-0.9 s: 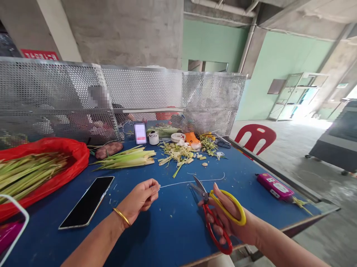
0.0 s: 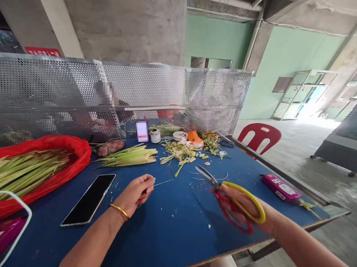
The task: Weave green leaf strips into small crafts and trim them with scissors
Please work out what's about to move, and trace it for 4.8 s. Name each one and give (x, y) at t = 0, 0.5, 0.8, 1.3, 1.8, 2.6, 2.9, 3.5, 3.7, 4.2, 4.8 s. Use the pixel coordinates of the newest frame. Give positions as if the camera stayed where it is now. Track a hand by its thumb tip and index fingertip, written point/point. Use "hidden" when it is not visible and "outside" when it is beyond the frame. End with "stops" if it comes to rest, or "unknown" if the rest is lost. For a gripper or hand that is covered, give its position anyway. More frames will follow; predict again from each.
red and yellow scissors: (228, 194) (193, 157) stops
long white string: (157, 184) (159, 184) (159, 183) (140, 174) (101, 166) (79, 184) (75, 186) stops
short white string piece: (215, 179) (215, 179) (215, 179) (207, 174) (152, 168) (153, 183) hidden hidden hidden hidden hidden
bunch of green corn husks: (131, 156) (131, 156) (131, 156) (131, 156) (131, 156) (131, 156) (131, 156) (131, 156) (134, 159) (142, 169) (141, 170)
left hand: (157, 177)/(152, 184) (161, 181)/(154, 188) (160, 181)/(154, 188) (141, 170)/(135, 178) (103, 151)/(98, 157) (78, 170)/(82, 167) (176, 190)/(176, 191) (91, 173)/(95, 167) (125, 159)/(125, 158) (130, 177)/(139, 161) (139, 165)/(141, 164)
right hand: (220, 185)/(212, 193) (198, 160)/(191, 153) (207, 173)/(207, 173) (212, 170)/(214, 173) (175, 163)/(176, 163) (171, 183)/(170, 183) (167, 184)/(166, 184) (168, 186)/(166, 182) (169, 185)/(167, 183) (168, 189)/(165, 188) (169, 190)/(165, 190)

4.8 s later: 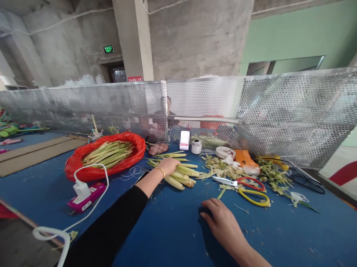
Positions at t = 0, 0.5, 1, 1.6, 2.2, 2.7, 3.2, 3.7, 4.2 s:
broad green corn husk: (181, 171) (197, 180) (207, 180) (202, 181) (209, 190) (211, 194) (214, 193) (211, 192) (205, 189)
left hand: (178, 169)/(180, 170) (195, 182)/(201, 182) (212, 187)/(212, 192) (209, 187)/(209, 187) (212, 194)/(216, 193) (211, 203)/(218, 197) (209, 202)/(217, 194) (215, 198)/(216, 192) (207, 193)/(210, 186)
right hand: (205, 211)/(201, 208) (217, 192)/(217, 180) (212, 192)/(210, 202) (216, 191)/(216, 197) (215, 195)/(211, 196) (214, 197)/(209, 193) (217, 195)/(211, 189) (217, 193)/(218, 191) (220, 189)/(218, 190)

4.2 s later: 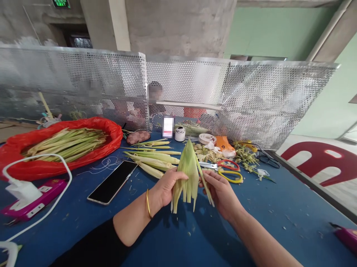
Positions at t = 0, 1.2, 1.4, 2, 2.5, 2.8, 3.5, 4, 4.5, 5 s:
broad green corn husk: (188, 174) (183, 170) (178, 166) (177, 166) (174, 165) (181, 172) (185, 175) (189, 171) (190, 171) (193, 174)
thin corn husk strip: (205, 183) (201, 190) (196, 179) (197, 178) (193, 176) (193, 184) (194, 209) stops
left hand: (190, 178)/(193, 171) (188, 166)/(191, 168) (182, 161)/(184, 162) (182, 162)/(181, 162) (176, 158)/(176, 157) (184, 165)/(186, 166) (193, 173)/(191, 173) (198, 184)/(196, 180) (198, 185)/(197, 183) (199, 189)/(199, 184)
right hand: (202, 173)/(200, 174) (196, 181)/(195, 188) (198, 179)/(198, 185) (199, 177)/(200, 185) (204, 180)/(202, 179) (193, 181)/(194, 191) (192, 185)/(193, 192) (194, 183)/(195, 191) (197, 185)/(196, 191) (197, 181)/(191, 186)

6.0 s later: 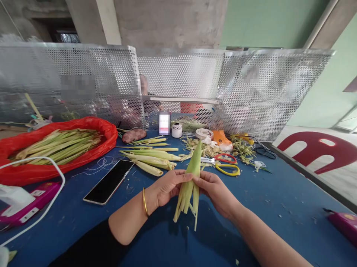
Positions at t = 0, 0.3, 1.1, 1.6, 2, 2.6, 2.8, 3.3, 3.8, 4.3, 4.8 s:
broad green corn husk: (190, 179) (188, 183) (181, 190) (172, 185) (170, 179) (177, 183) (181, 186) (188, 175) (188, 169) stops
long corn husk strip: hidden hidden (207, 222) (239, 218) (245, 217) (194, 210) (195, 221) stops
left hand: (195, 178)/(197, 179) (195, 177)/(195, 175) (191, 172)/(189, 178) (185, 166)/(182, 167) (177, 162)/(175, 163) (183, 161)/(180, 167) (188, 164)/(184, 167) (198, 184)/(197, 180) (196, 188)/(198, 182) (195, 189)/(197, 180) (195, 193)/(198, 184)
right hand: (191, 178)/(186, 178) (189, 187)/(183, 182) (190, 184)/(191, 188) (209, 172)/(214, 180) (220, 173)/(224, 182) (185, 185)/(185, 186) (180, 194)/(183, 199) (192, 177)/(197, 183) (192, 180)/(195, 180) (192, 183)/(193, 183) (194, 176)/(193, 184)

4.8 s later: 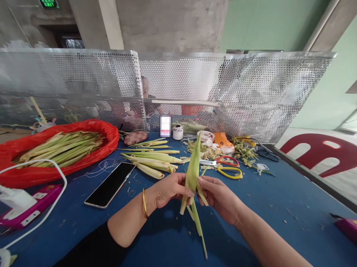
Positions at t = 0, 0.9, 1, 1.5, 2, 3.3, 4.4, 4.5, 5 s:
broad green corn husk: (192, 172) (192, 186) (192, 190) (190, 195) (190, 201) (174, 202) (191, 189) (192, 185) (192, 181)
long corn husk strip: hidden hidden hidden (207, 212) (200, 221) (226, 225) (190, 222) stops
left hand: (197, 196)/(200, 187) (200, 195)/(202, 187) (201, 187)/(203, 186) (198, 182)/(200, 182) (198, 177)/(199, 181) (185, 169)/(183, 172) (198, 175)/(195, 179) (200, 179)/(199, 183) (201, 181)/(199, 182)
right hand: (196, 179)/(195, 188) (197, 178)/(191, 186) (195, 181)/(194, 189) (197, 183)/(196, 191) (193, 184)/(192, 192) (216, 180)/(221, 193) (190, 184)/(195, 192) (193, 182)/(196, 189) (192, 186)/(193, 193)

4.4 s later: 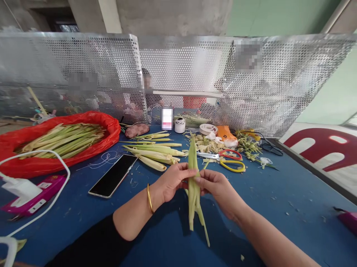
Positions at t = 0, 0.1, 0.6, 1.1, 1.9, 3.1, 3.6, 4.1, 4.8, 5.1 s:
broad green corn husk: (193, 181) (195, 178) (194, 174) (193, 173) (195, 173) (196, 187) (196, 191) (193, 191) (193, 199) (193, 198)
left hand: (201, 168)/(197, 172) (203, 172)/(201, 175) (204, 173)/(202, 175) (203, 172)/(199, 174) (201, 169)/(200, 175) (202, 171)/(205, 177) (204, 176)/(207, 182) (206, 184)/(206, 183) stops
right hand: (193, 176)/(197, 184) (196, 174)/(199, 181) (194, 178)/(195, 186) (197, 177)/(194, 185) (199, 171)/(196, 183) (199, 174)/(193, 181) (201, 171)/(197, 179) (201, 175)/(200, 186) (200, 175)/(199, 184) (203, 172)/(205, 187)

